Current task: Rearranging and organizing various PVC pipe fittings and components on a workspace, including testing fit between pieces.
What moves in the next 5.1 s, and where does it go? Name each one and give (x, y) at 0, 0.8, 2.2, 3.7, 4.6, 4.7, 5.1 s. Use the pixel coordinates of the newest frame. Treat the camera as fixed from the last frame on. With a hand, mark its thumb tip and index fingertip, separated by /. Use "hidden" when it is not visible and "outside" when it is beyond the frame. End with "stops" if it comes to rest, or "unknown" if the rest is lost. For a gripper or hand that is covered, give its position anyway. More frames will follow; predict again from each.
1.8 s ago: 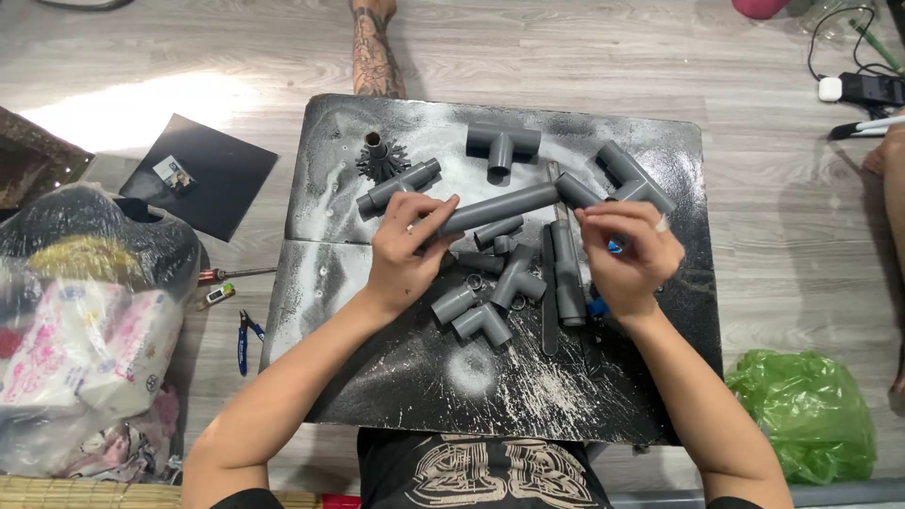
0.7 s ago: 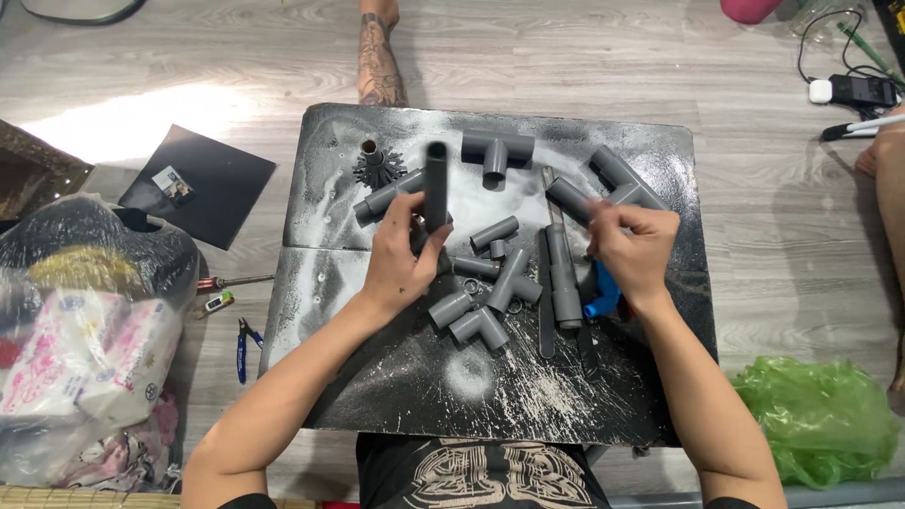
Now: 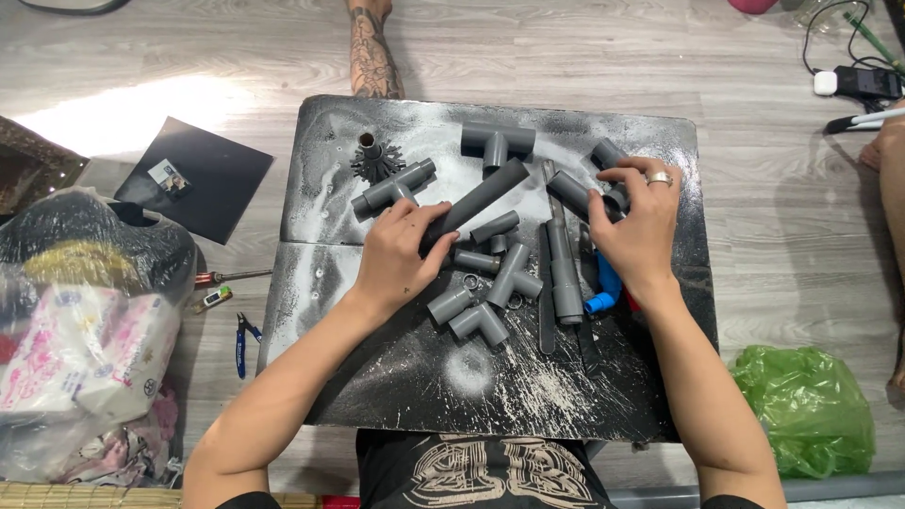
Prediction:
large grey PVC tee: (498, 141) (498, 141) (398, 195) (414, 247) (427, 260) (427, 264) (430, 266)
large grey PVC tee with connector: (619, 170) (631, 169) (606, 193) (517, 277) (516, 287) (516, 290) (519, 299)
long grey PVC pipe: (583, 201) (583, 201) (592, 240) (535, 245) stops
left hand: (454, 231)/(445, 206) (468, 221)/(470, 199) (434, 225)/(381, 174) (467, 281)/(444, 223) (475, 289)/(456, 248) (474, 295)/(453, 258) (484, 300)/(470, 236)
right hand: (594, 191)/(601, 179) (637, 208)/(623, 174) (570, 223)/(604, 193) (509, 272)/(500, 255) (503, 278)/(496, 264) (502, 280)/(496, 265) (502, 284)/(488, 261)

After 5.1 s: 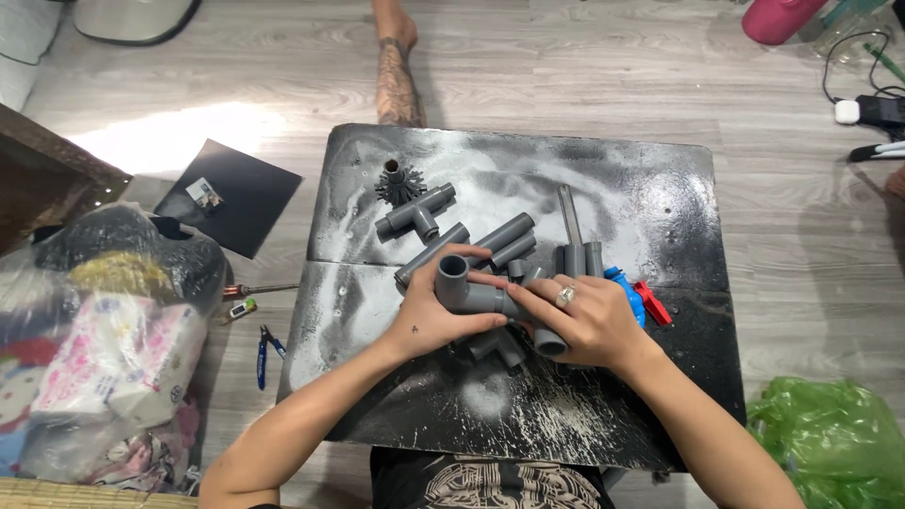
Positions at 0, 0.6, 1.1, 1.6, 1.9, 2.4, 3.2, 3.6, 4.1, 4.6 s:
large grey PVC tee: (455, 290) (454, 292) (456, 295) (457, 296) (457, 297) (457, 295) (648, 125) (621, 133) (609, 138) (607, 138)
large grey PVC tee with connector: (543, 325) (542, 329) (545, 334) (546, 335) (547, 336) (547, 335) (653, 215) (633, 216) (625, 217) (624, 218)
left hand: (506, 324)/(493, 261) (507, 327)/(496, 272) (507, 325)/(494, 266) (504, 325)/(492, 270) (507, 323)/(493, 272) (509, 326)/(493, 270) (468, 278)/(485, 280) (508, 358)/(522, 329) (517, 370)/(523, 335) (515, 350)/(518, 324)
right hand: (523, 309)/(510, 286) (521, 315)/(506, 290) (523, 319)/(507, 298) (523, 317)/(507, 300) (523, 319)/(506, 300) (522, 319)/(504, 298) (625, 221)/(657, 174) (612, 226)/(639, 179) (607, 230)/(631, 179) (606, 229)/(629, 180)

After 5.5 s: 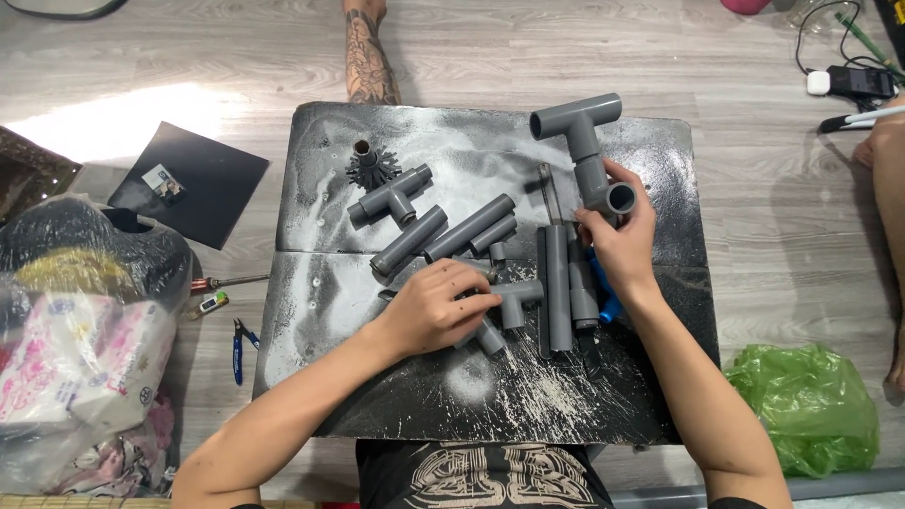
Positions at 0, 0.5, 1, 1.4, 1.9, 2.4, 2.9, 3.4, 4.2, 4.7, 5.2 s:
long grey PVC pipe: (470, 228) (470, 228) (470, 228) (460, 220) (389, 236) (401, 232) (399, 227) (410, 218) (371, 186) (401, 198) (405, 199)
large grey PVC tee: (577, 117) (580, 116) (583, 117) (580, 116) (494, 174) (479, 189) (477, 186) (491, 184) (426, 300) (428, 312) (419, 308)
large grey PVC tee with connector: (605, 197) (608, 196) (608, 197) (605, 198) (551, 250) (536, 263) (536, 262) (564, 242) (518, 299) (521, 304) (517, 307)
left hand: (491, 298)/(494, 300) (449, 247)/(455, 242) (437, 250)/(424, 243) (444, 244)/(427, 233) (414, 242)/(390, 203) (433, 229)/(423, 206) (430, 227)/(421, 200) (422, 218)/(419, 199) (402, 226)/(399, 208) (419, 238)/(429, 183) (405, 230)/(398, 175)
right hand: (586, 209)/(602, 161) (587, 210)/(606, 160) (588, 209)/(607, 160) (584, 211)/(605, 158) (523, 257)/(533, 202) (516, 262)/(522, 212) (518, 262)/(522, 212) (526, 254)/(542, 202) (498, 311)/(481, 284) stops

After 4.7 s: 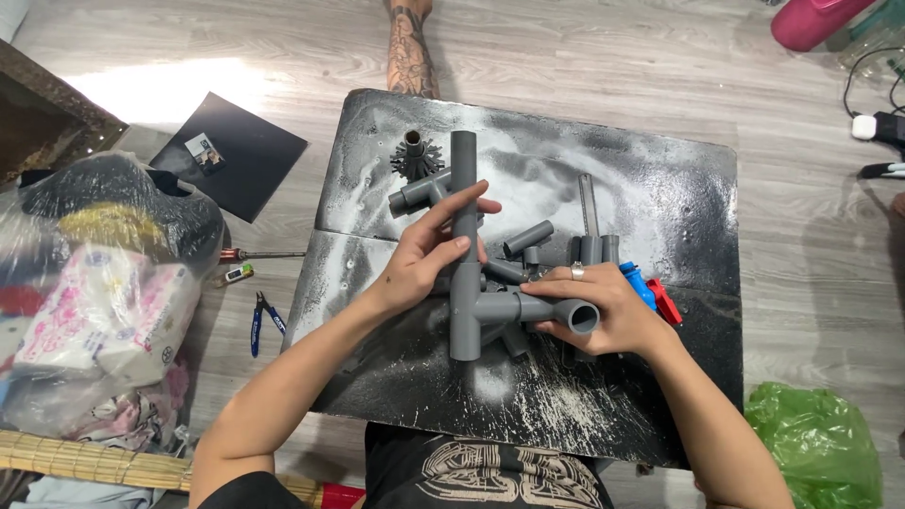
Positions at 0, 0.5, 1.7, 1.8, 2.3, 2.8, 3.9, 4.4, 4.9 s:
large grey PVC tee: (465, 310) (459, 305) (459, 298) (456, 299) (456, 310) (451, 313) (452, 323) stops
large grey PVC tee with connector: (561, 312) (556, 316) (559, 318) (556, 319) (557, 326) (553, 329) (555, 342) stops
left hand: (466, 235)/(483, 182) (454, 226)/(453, 170) (437, 221)/(500, 207) (434, 220)/(496, 222) (445, 231)/(478, 252) (436, 216)/(493, 212) (442, 224)/(475, 249) stops
right hand: (536, 319)/(525, 294) (534, 320)/(521, 293) (532, 323)/(523, 291) (529, 325)/(521, 293) (531, 329)/(520, 299) (528, 332)/(515, 301) (532, 333)/(517, 308) stops

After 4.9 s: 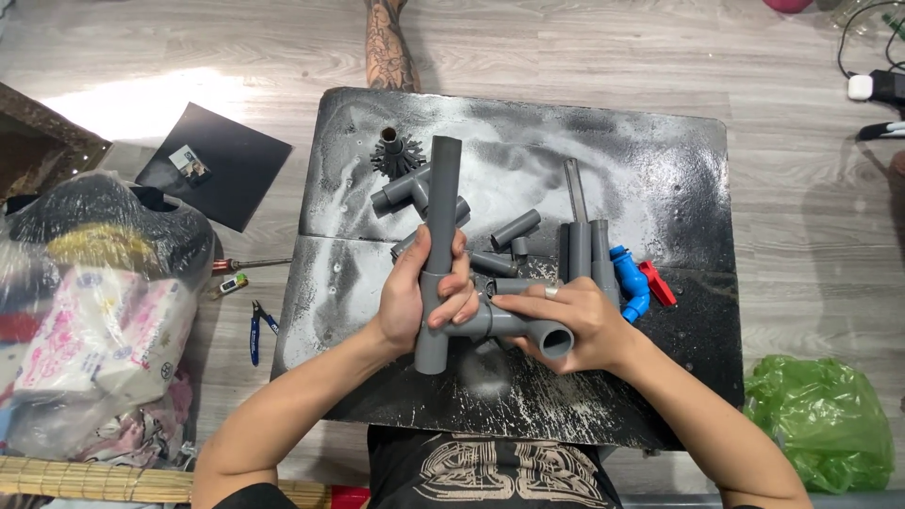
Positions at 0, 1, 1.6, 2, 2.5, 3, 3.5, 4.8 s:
long grey PVC pipe: (441, 206) (481, 157) (487, 198) (490, 201) (663, 81) (664, 122) (683, 142) (683, 142)
large grey PVC tee: (434, 321) (449, 262) (460, 284) (462, 284) (572, 149) (605, 157) (616, 166) (616, 166)
large grey PVC tee with connector: (537, 334) (542, 297) (546, 322) (547, 324) (628, 218) (655, 202) hidden hidden
short grey PVC pipe with collar: (419, 238) (419, 238) (419, 238) (419, 238) (419, 238) (441, 228) stops
left hand: (418, 225)/(455, 250) (493, 288)/(466, 228) (516, 314)/(495, 281) (514, 313)/(494, 281) (454, 222)/(435, 191) (444, 219)/(438, 201) (446, 224)/(441, 205) (436, 224)/(443, 211)
right hand: (516, 335)/(497, 308) (525, 293)/(512, 263) (516, 310)/(505, 279) (519, 309)/(505, 278) (588, 210)/(608, 173) (636, 204)/(643, 178) (622, 211)/(629, 170) (623, 209)/(634, 170)

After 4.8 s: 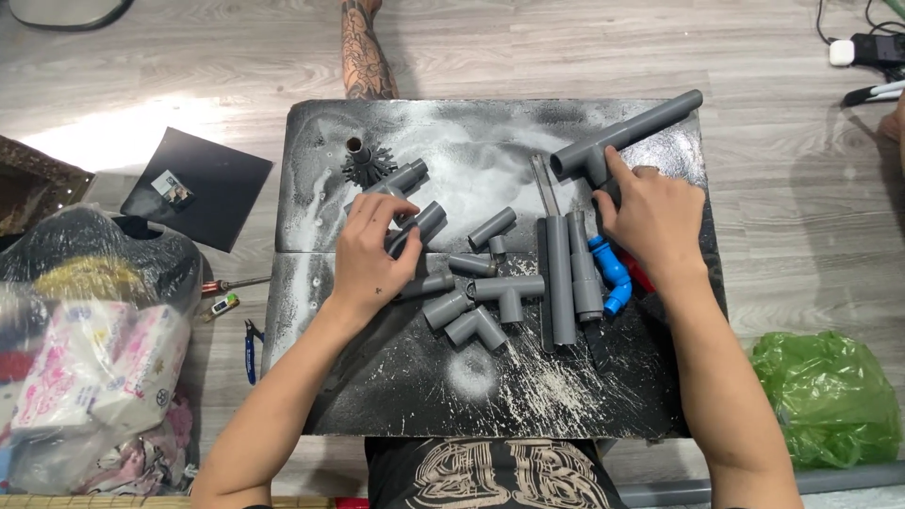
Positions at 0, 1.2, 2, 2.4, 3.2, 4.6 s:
left hand: (412, 226)/(417, 213) (412, 228)/(414, 222) (429, 245)/(419, 229) (430, 234)/(424, 217) (432, 245)/(425, 225) (433, 246)/(425, 226)
right hand: (603, 195)/(610, 155) (611, 194)/(618, 158) (608, 195)/(620, 160) (609, 193)/(623, 161) (607, 192)/(627, 165) (602, 177)/(615, 164)

